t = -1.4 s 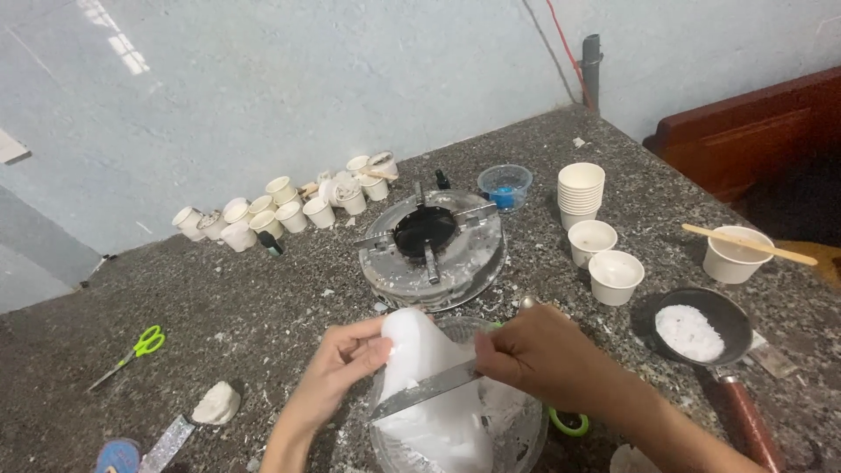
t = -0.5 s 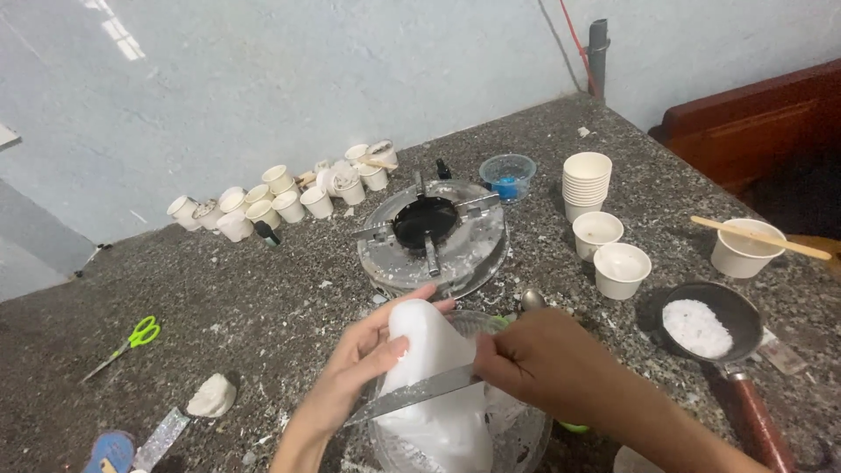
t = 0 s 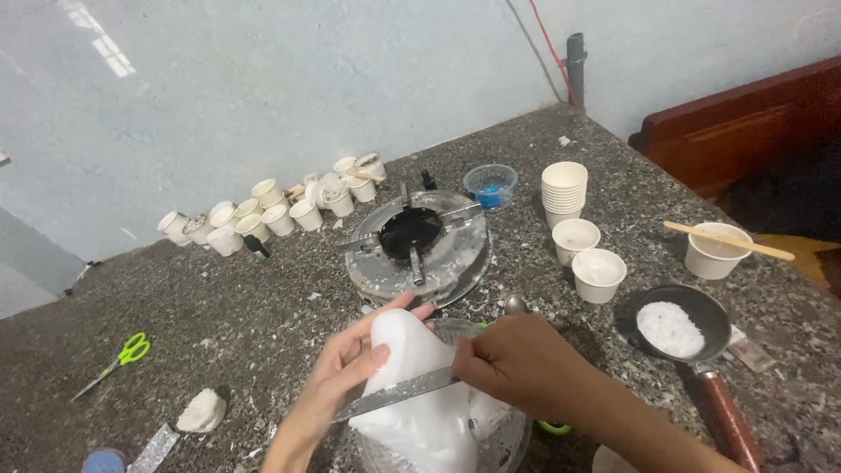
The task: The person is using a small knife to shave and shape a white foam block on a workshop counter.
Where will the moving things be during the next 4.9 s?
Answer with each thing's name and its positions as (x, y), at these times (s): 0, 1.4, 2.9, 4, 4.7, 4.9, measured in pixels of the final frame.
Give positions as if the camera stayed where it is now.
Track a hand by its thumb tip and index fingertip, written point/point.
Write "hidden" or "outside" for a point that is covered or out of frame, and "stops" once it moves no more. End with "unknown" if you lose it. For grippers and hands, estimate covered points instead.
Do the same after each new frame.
white foam block: (414, 392) (421, 388) (427, 398) (424, 393) (437, 391) (423, 387)
small knife with yellow handle: (418, 386) (416, 386) (433, 334) (438, 371) (445, 401) (440, 399)
left hand: (390, 349)/(411, 290) (392, 395)/(347, 269) (404, 336)/(351, 276) (396, 400)/(355, 273) (366, 306)/(333, 276) (396, 417)/(329, 283)
right hand: (454, 345)/(509, 377) (453, 346)/(500, 396) (466, 314)/(509, 357) (461, 339)/(520, 367) (469, 364)/(528, 377) (466, 367)/(527, 380)

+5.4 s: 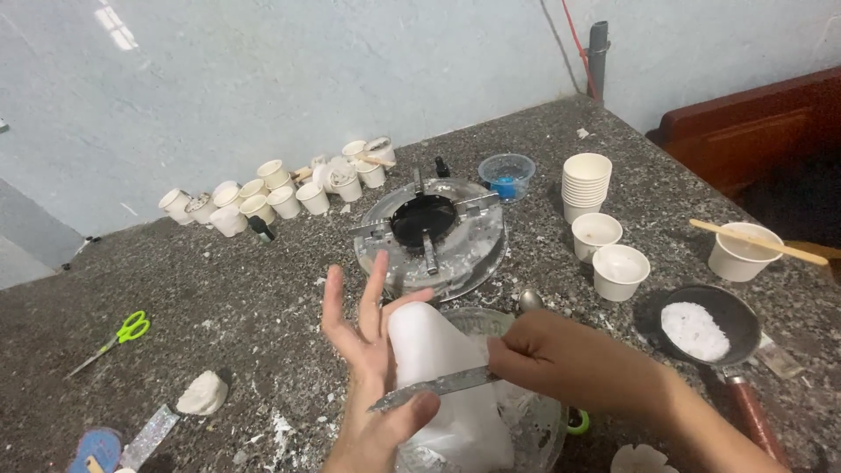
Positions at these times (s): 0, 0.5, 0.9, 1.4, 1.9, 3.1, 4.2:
small knife with yellow handle: (453, 382) (450, 367) (455, 336) (452, 382) (450, 373) (454, 331) (448, 387)
left hand: (436, 394)/(338, 271) (431, 364)/(326, 266) (411, 330)/(322, 263) (408, 415)/(361, 269) (429, 378)/(363, 262) (417, 331)/(357, 263) (428, 393)/(365, 265)
right hand: (475, 349)/(542, 374) (480, 337)/(541, 362) (488, 315)/(546, 351) (479, 348)/(544, 371) (480, 341)/(543, 356) (488, 311)/(513, 361) (473, 352)/(544, 375)

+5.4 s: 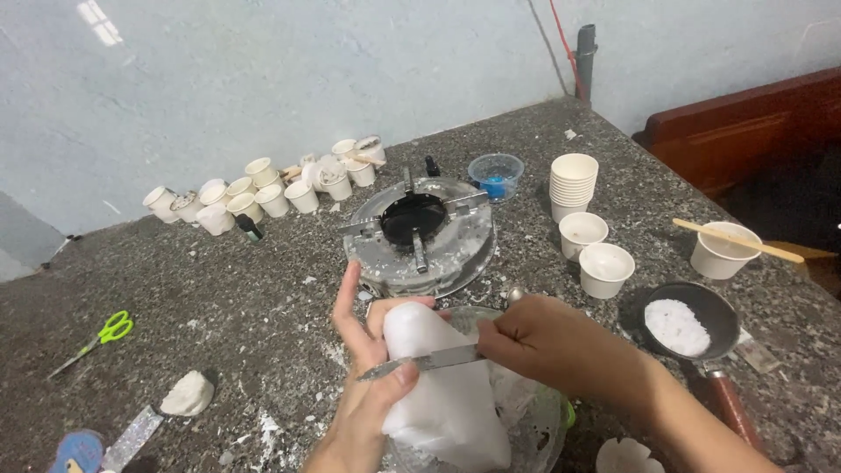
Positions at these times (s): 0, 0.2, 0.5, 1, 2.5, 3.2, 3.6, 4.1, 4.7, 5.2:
white foam block: (439, 389) (439, 390) (445, 388) (453, 396) (458, 388) stops
small knife with yellow handle: (439, 359) (439, 353) (441, 339) (440, 320) (449, 349) (449, 360) (457, 381) (453, 355) (452, 332) (455, 371)
left hand: (417, 364)/(353, 271) (416, 359)/(352, 270) (418, 342)/(353, 264) (393, 321)/(335, 263) (428, 343)/(370, 262) (427, 370)/(366, 267) (433, 400)/(370, 266) (439, 359)/(371, 264) (412, 344)/(373, 274) (438, 383)/(361, 272)
right hand: (473, 330)/(534, 350) (476, 327)/(534, 352) (475, 315)/(534, 347) (475, 306)/(527, 352) (482, 323)/(539, 348) (479, 332)/(533, 364) (487, 350)/(551, 356) (488, 327)/(538, 354) (489, 314)/(549, 343) (489, 345)/(550, 358)

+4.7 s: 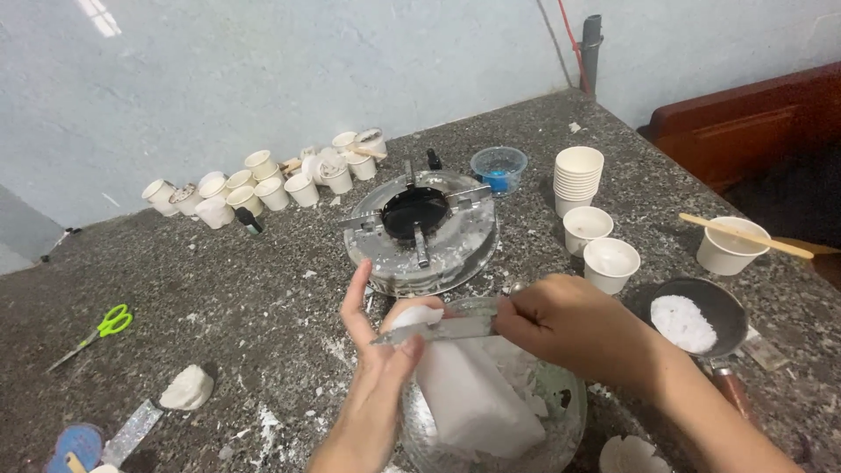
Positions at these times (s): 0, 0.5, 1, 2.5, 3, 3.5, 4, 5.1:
white foam block: (464, 386) (462, 386) (465, 386) (465, 386) (465, 385) (464, 386) (463, 385) (424, 373)
small knife with yellow handle: (453, 327) (456, 368) (459, 363) (453, 348) (471, 381) (463, 367) (459, 343) (430, 336)
left hand: (414, 340)/(374, 268) (439, 381)/(361, 266) (423, 372)/(369, 266) (420, 350)/(366, 267) (417, 433)/(369, 268) (422, 423)/(374, 261) (401, 297)/(375, 263) (452, 423)/(428, 308)
right hand: (491, 309)/(553, 339) (491, 341)/(553, 354) (494, 342)/(557, 348) (487, 326)/(539, 362) (510, 353)/(576, 350) (501, 336)/(560, 344) (495, 323)/(546, 350) (468, 352)/(488, 367)

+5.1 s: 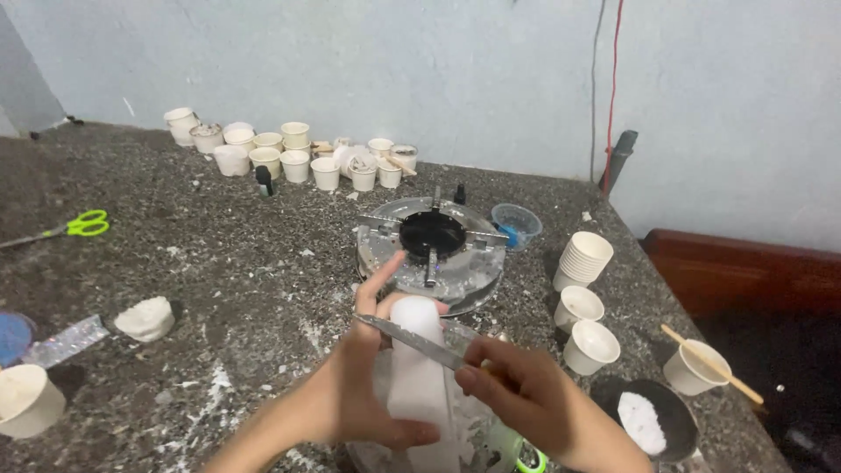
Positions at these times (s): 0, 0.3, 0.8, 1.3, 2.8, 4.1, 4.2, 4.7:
small knife with yellow handle: (427, 348) (424, 368) (440, 370) (451, 371) (464, 376) (444, 333) (443, 333) (442, 313)
left hand: (437, 434)/(440, 320) (427, 434)/(392, 257) (430, 442)/(392, 264) (419, 437)/(395, 262) (420, 440)/(430, 325) (421, 435)/(415, 345) stops
right hand: (460, 374)/(471, 396) (465, 383)/(475, 418) (471, 385)/(473, 414) (486, 383)/(503, 443) (494, 393)/(538, 428) (463, 351)/(510, 380) (461, 350)/(506, 385) (460, 335)/(507, 373)

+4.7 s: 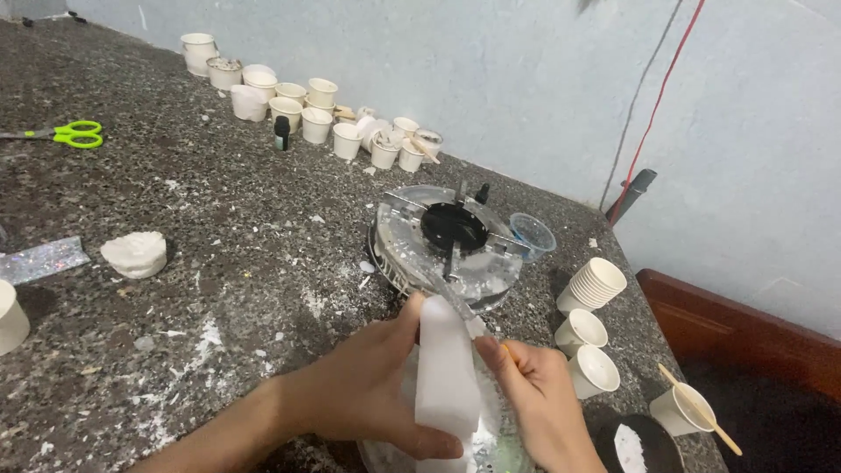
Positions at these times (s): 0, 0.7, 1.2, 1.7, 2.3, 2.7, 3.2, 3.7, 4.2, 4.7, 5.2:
white foam block: (445, 374) (442, 372) (441, 370) (445, 376) (436, 375) (443, 378) (456, 370) (464, 379) (480, 390) (442, 411) (491, 392)
small knife with yellow handle: (467, 313) (469, 395) (460, 394) (472, 386) (467, 390) (460, 365) (477, 397) (471, 450) (469, 405) (459, 409) (472, 432)
left hand: (456, 450)/(441, 338) (451, 449)/(443, 331) (454, 443)/(449, 337) (456, 452)/(453, 332) (450, 446)/(446, 331) (458, 454)/(466, 353) (469, 447)/(473, 336) (474, 431)/(485, 337) (489, 441)/(474, 323) (457, 332)/(460, 349) (515, 441)/(482, 336)
right hand: (483, 340)/(524, 387) (504, 414)/(550, 449) (490, 413)/(537, 445) (501, 406)/(555, 450) (496, 407)/(544, 457) (484, 387)/(537, 442) (496, 405)/(542, 431) (488, 446)/(543, 462) (509, 426)/(538, 450) (496, 440)/(540, 453) (513, 450)/outside

